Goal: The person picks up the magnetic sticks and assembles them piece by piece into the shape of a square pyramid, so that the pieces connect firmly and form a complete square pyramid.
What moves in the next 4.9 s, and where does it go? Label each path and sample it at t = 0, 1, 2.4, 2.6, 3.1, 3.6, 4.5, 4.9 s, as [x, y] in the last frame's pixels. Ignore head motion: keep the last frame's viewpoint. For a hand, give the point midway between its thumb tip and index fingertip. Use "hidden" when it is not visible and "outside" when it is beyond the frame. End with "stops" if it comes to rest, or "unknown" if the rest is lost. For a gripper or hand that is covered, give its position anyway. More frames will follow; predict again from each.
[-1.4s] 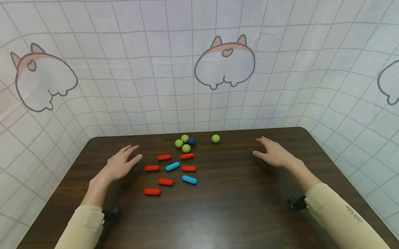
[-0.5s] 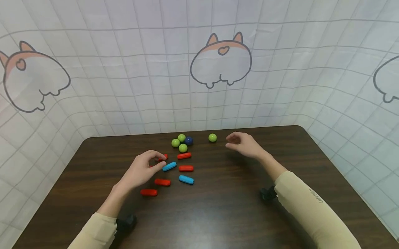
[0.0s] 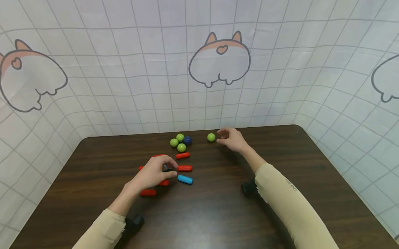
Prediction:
green magnetic ball: [211, 138] [210, 140] [212, 155] stops
light blue magnetic stick: [185, 179] [185, 180] [191, 173] [193, 170] [196, 160] [199, 159] [202, 159] [203, 159]
left hand: [178, 169] [186, 177] [192, 171] [193, 169] [196, 160] [199, 158] [202, 158] [199, 156]
right hand: [217, 136] [209, 138] [211, 153] [211, 154] stops

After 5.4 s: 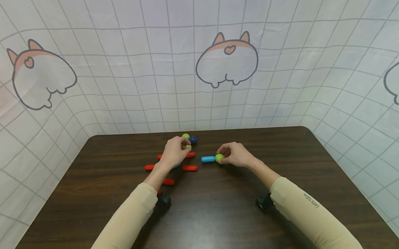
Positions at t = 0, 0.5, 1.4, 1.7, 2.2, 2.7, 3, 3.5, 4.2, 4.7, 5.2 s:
green magnetic ball: [219, 158] [220, 159] [220, 158] [222, 158] [227, 158] [229, 157] [229, 157] [229, 157] [231, 160] [232, 166] [231, 169]
light blue magnetic stick: [208, 159] [208, 159] [209, 160] [211, 159] [216, 158] [218, 158] [217, 158] [217, 158] [219, 159] [221, 161] [221, 163]
green magnetic ball: [188, 147] [187, 148] [190, 148] [191, 148] [197, 150] [203, 155] [206, 157] [206, 158] [207, 158] stops
left hand: [191, 146] [188, 143] [191, 145] [193, 144] [199, 148] [205, 152] [208, 156] [207, 156] [193, 156] [180, 159] [177, 164]
right hand: [217, 157] [217, 157] [218, 157] [220, 156] [224, 156] [226, 155] [226, 155] [226, 155] [228, 158] [230, 163] [218, 154]

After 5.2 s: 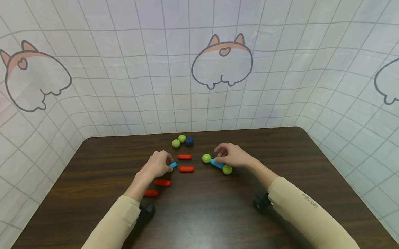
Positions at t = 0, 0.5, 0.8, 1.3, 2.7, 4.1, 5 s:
green magnetic ball: [228, 169] [228, 172] [228, 174] [226, 177] stops
green magnetic ball: [206, 158] [210, 157] [214, 157] [217, 157] [219, 158] stops
light blue magnetic stick: [171, 166] [172, 165] [175, 163] [185, 160] [208, 159] stops
left hand: [174, 165] [174, 165] [178, 162] [187, 159] [210, 157] [209, 157] [189, 139]

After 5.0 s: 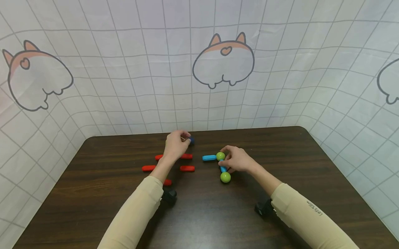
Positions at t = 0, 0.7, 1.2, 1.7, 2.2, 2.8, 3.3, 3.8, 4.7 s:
green magnetic ball: [177, 143] [177, 143] [177, 143] [178, 143] [186, 147] [196, 150] [203, 154] [204, 158] [204, 159]
left hand: [190, 138] [179, 138] [179, 140] [180, 140] [189, 143] [198, 147] [204, 152] [205, 156] [195, 152]

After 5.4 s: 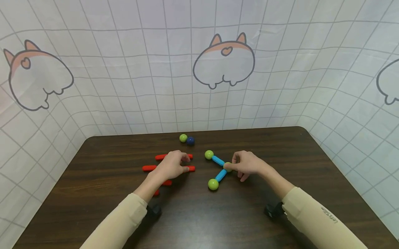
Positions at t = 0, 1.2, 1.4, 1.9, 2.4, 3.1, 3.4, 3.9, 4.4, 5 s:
green magnetic ball: [213, 185] [196, 184] stops
light blue magnetic stick: [221, 176] [209, 182] stops
green magnetic ball: [228, 167] [222, 180] stops
light blue magnetic stick: [218, 160] [218, 169] stops
green magnetic ball: [209, 155] [216, 159] stops
red magnetic stick: [188, 169] [191, 167] [192, 167] [197, 163] [202, 162] [204, 162] stops
left hand: [190, 164] [191, 166] [193, 166] [196, 163] [202, 162] [204, 162] [204, 162] [199, 152] [188, 139] [183, 136]
right hand: [227, 163] [215, 160] stops

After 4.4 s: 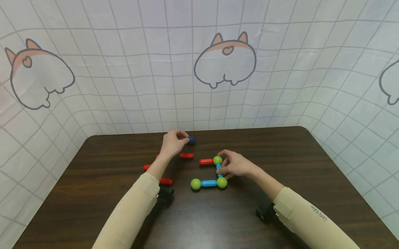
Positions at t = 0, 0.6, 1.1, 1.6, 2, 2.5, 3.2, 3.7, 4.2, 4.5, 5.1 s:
green magnetic ball: [184, 137] [184, 137] [181, 139] [176, 142] [176, 144] [178, 144] [186, 153] [192, 162] [195, 164] stops
left hand: [188, 138] [183, 136] [180, 138] [180, 140] [179, 141] [181, 141] [190, 151] [194, 159] [197, 160] [197, 160] [193, 158]

